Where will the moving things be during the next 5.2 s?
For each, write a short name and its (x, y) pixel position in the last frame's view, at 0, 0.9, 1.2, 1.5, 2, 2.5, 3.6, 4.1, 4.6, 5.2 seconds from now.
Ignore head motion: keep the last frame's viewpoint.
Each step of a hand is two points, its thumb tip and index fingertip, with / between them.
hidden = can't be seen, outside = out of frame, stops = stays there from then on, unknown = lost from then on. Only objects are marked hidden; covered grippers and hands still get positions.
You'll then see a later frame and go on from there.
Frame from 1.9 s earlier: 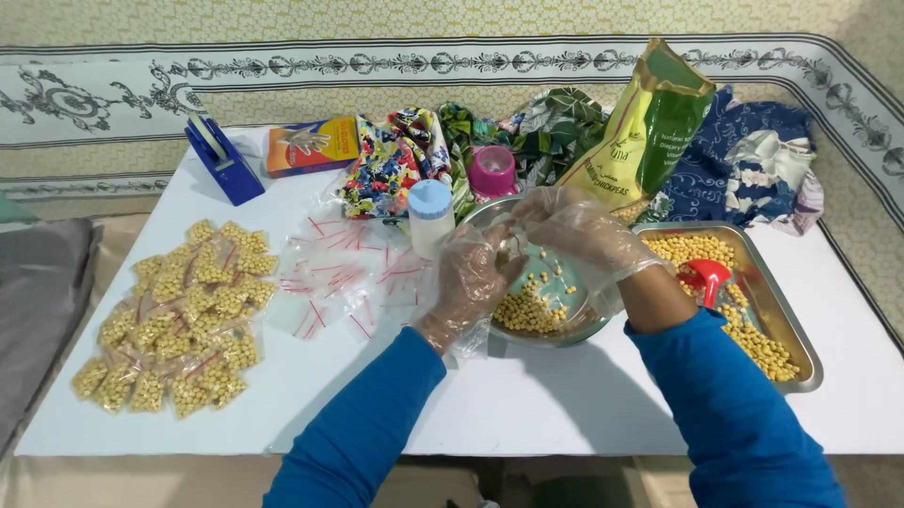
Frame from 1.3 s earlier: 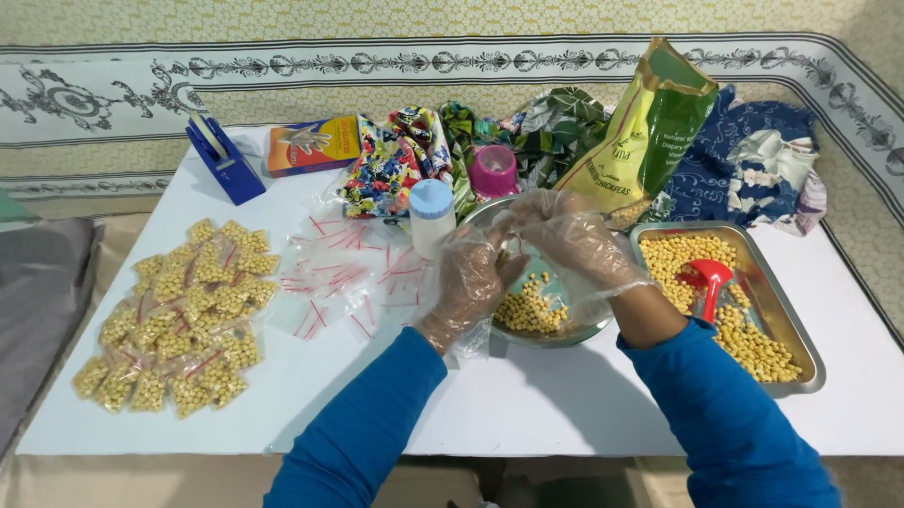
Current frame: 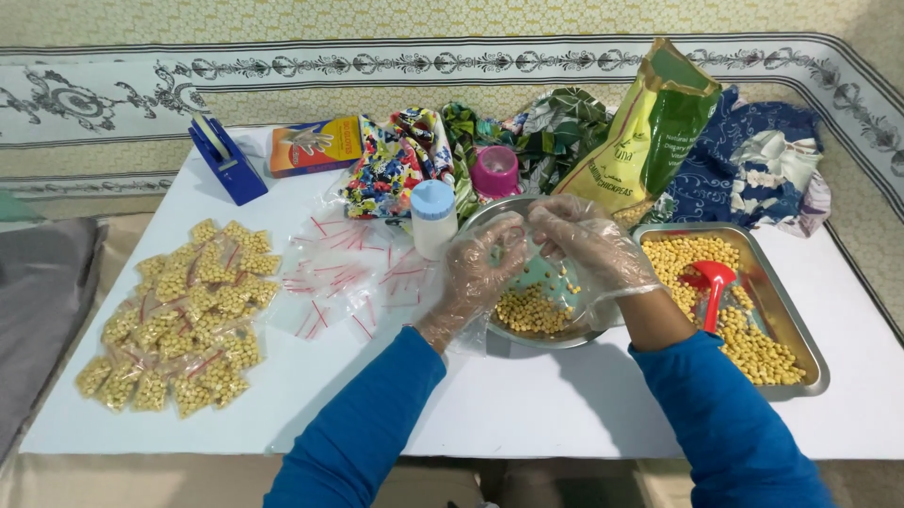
left hand: (531, 245)/(521, 216) (512, 240)/(511, 206) (518, 252)/(515, 215) (519, 251)/(519, 219) (528, 248)/(507, 250) (516, 247)/(505, 214) (524, 246)/(511, 215) (523, 245)/(506, 213) (531, 251)/(508, 213) (531, 255)/(514, 218)
right hand: (531, 214)/(530, 210) (523, 326)/(520, 280) (529, 308)/(526, 285) (540, 249)/(534, 237) (516, 235)/(505, 225) (496, 259)/(499, 249) (506, 320)/(511, 303) (526, 236)/(517, 223) (517, 229)/(513, 222) (526, 231)/(527, 222)

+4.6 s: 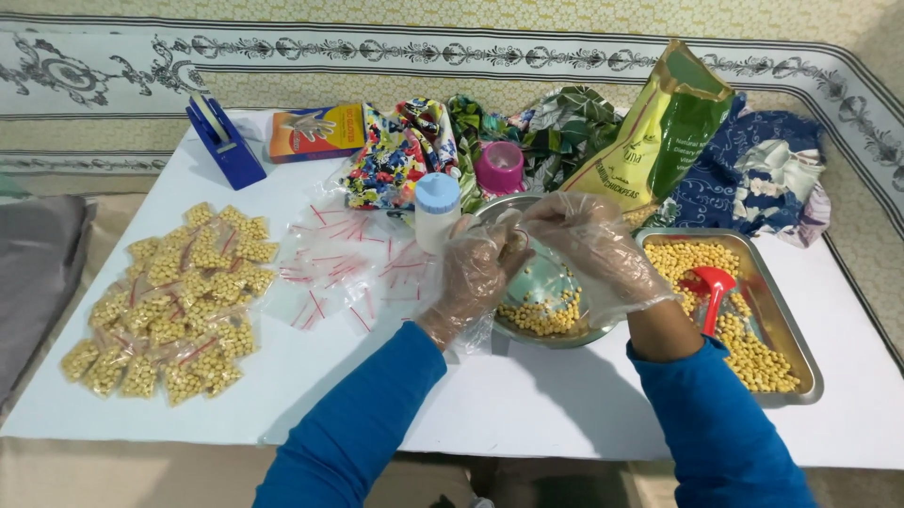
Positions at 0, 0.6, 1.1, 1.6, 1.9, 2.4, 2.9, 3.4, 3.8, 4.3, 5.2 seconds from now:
small clear zip bag of chickpeas: (513, 244) (517, 243) (516, 246) (502, 246) (442, 257) (282, 314) (179, 322) (150, 242) (178, 251) hidden hidden
left hand: (538, 251)/(517, 212) (538, 255)/(522, 217) (547, 263)/(530, 226) (504, 231)/(506, 236) (431, 245)/(439, 263) (254, 299)/(273, 321) (140, 312)/(157, 324) (135, 252)/(126, 234) (164, 262)/(168, 248) (251, 293)/(232, 256) (304, 280)/(293, 283)
right hand: (527, 228)/(523, 221) (536, 231)/(536, 222) (523, 245)/(514, 232) (514, 233)/(511, 207) (455, 256)/(445, 243) (288, 296)/(292, 296) (199, 297)/(201, 303) (176, 222)/(170, 217) (158, 251)/(185, 236) (253, 233)/(249, 211) (317, 303)/(313, 269)

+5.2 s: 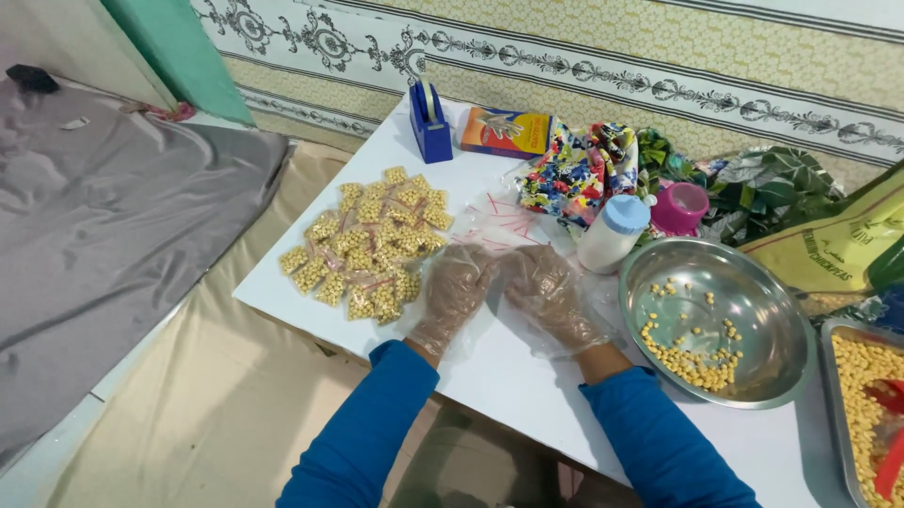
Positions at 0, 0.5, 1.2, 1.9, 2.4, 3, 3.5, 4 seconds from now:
small clear zip bag with red seal: (499, 264) (526, 271) (746, 296) (766, 318) (749, 322) (738, 310) (747, 314) (736, 312)
left hand: (493, 267)/(481, 266) (524, 265)/(520, 264) (772, 309)/(758, 263) (784, 341)/(768, 282) (772, 350)/(761, 293) (760, 337)/(753, 295) (737, 329)/(754, 299) (755, 345)/(772, 284)
right hand: (509, 290)/(511, 261) (527, 264)/(534, 251) (769, 280)/(771, 275) (767, 301)/(771, 292) (754, 315)/(757, 304) (736, 304)/(750, 298) (754, 300)/(753, 319) (741, 305)/(742, 313)

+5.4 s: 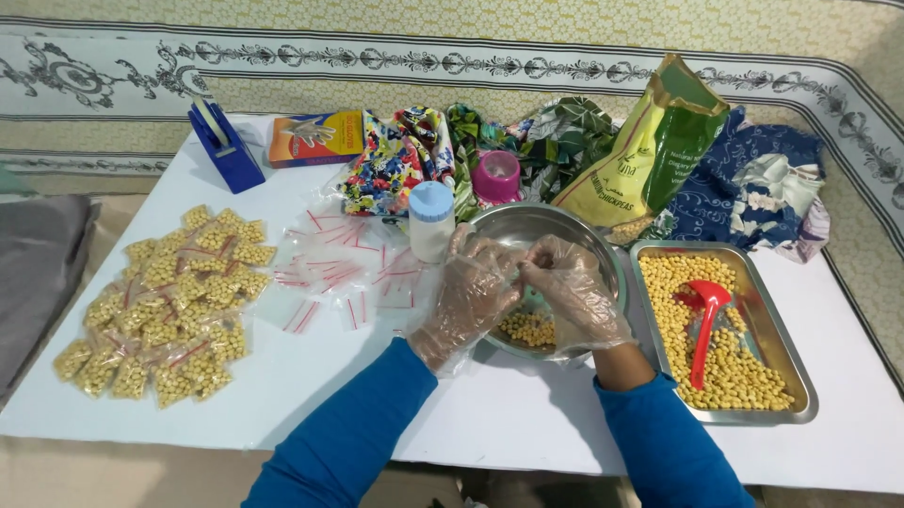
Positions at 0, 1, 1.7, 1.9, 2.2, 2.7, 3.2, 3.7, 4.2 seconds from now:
small clear zip bag with red seal: (511, 265) (496, 262) (494, 259) (494, 259) (494, 258) (501, 265) (503, 270) (505, 269) (501, 262)
left hand: (522, 278)/(528, 251) (522, 272)/(498, 261) (514, 271)/(500, 246) (510, 274)/(502, 245) (510, 271)/(502, 243) (513, 279)/(511, 252) (513, 287)/(508, 262) (511, 284)/(510, 250) (514, 268)/(509, 231)
right hand: (508, 269)/(515, 270) (529, 341)/(518, 310) (497, 337)/(503, 308) (499, 328)/(515, 301) (509, 331)/(515, 308) (528, 279)/(519, 261) (509, 271)/(502, 251) (517, 262)/(504, 247) (511, 289)/(520, 271)

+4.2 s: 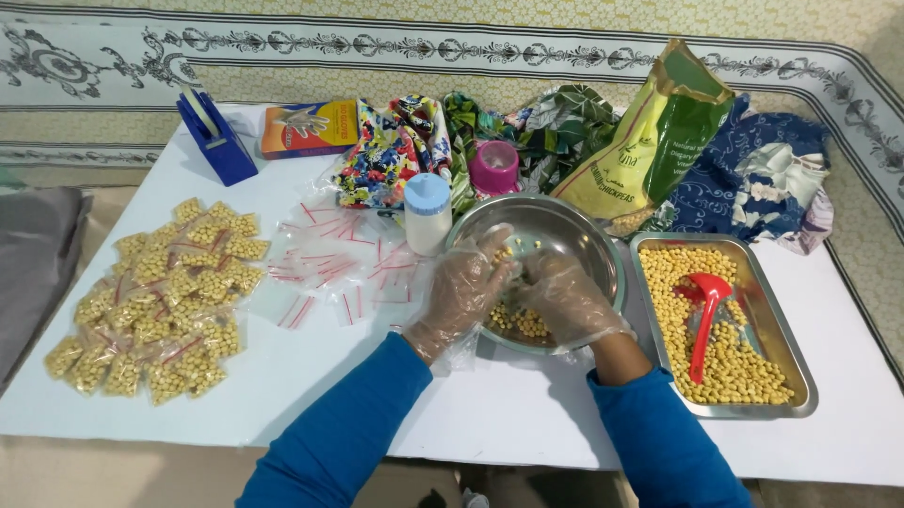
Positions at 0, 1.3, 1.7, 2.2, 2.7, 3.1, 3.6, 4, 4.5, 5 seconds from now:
left hand: (513, 262)/(509, 225) (504, 283)/(499, 263) (513, 274)/(510, 233) (503, 288)/(511, 237) (503, 281)/(505, 242) (514, 278)/(507, 239) (519, 264)/(507, 243) (515, 260)/(503, 253) (510, 263)/(502, 255) (508, 272)/(509, 252)
right hand: (510, 284)/(519, 266) (519, 279)/(508, 251) (500, 262)/(512, 254) (512, 239)/(522, 233) (503, 262)/(509, 258) (505, 251)/(503, 254) (524, 247)/(524, 242) (514, 340)/(518, 292) (520, 302)/(521, 297) (522, 265)/(519, 252)

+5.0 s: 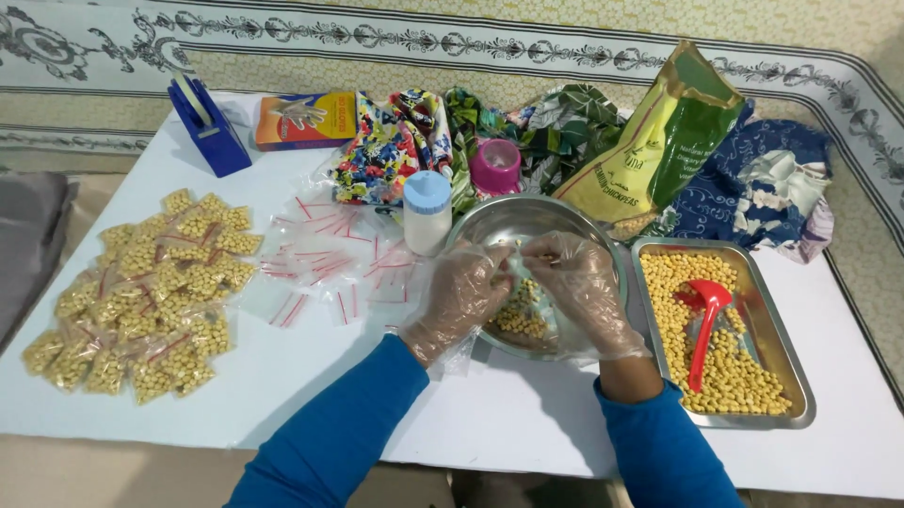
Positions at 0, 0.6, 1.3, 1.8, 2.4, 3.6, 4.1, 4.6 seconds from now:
left hand: (509, 272)/(511, 252) (503, 278)/(516, 249) (508, 281)/(514, 244) (515, 256)/(509, 227) (512, 248)/(507, 223) (515, 273)/(515, 243) (509, 270)/(514, 252) (517, 272)/(515, 253)
right hand: (524, 266)/(522, 252) (528, 263)/(514, 237) (518, 262)/(520, 239) (534, 232)/(530, 227) (490, 326)/(490, 314) (547, 279)/(536, 265) (527, 272)/(515, 247) (523, 255)/(523, 237)

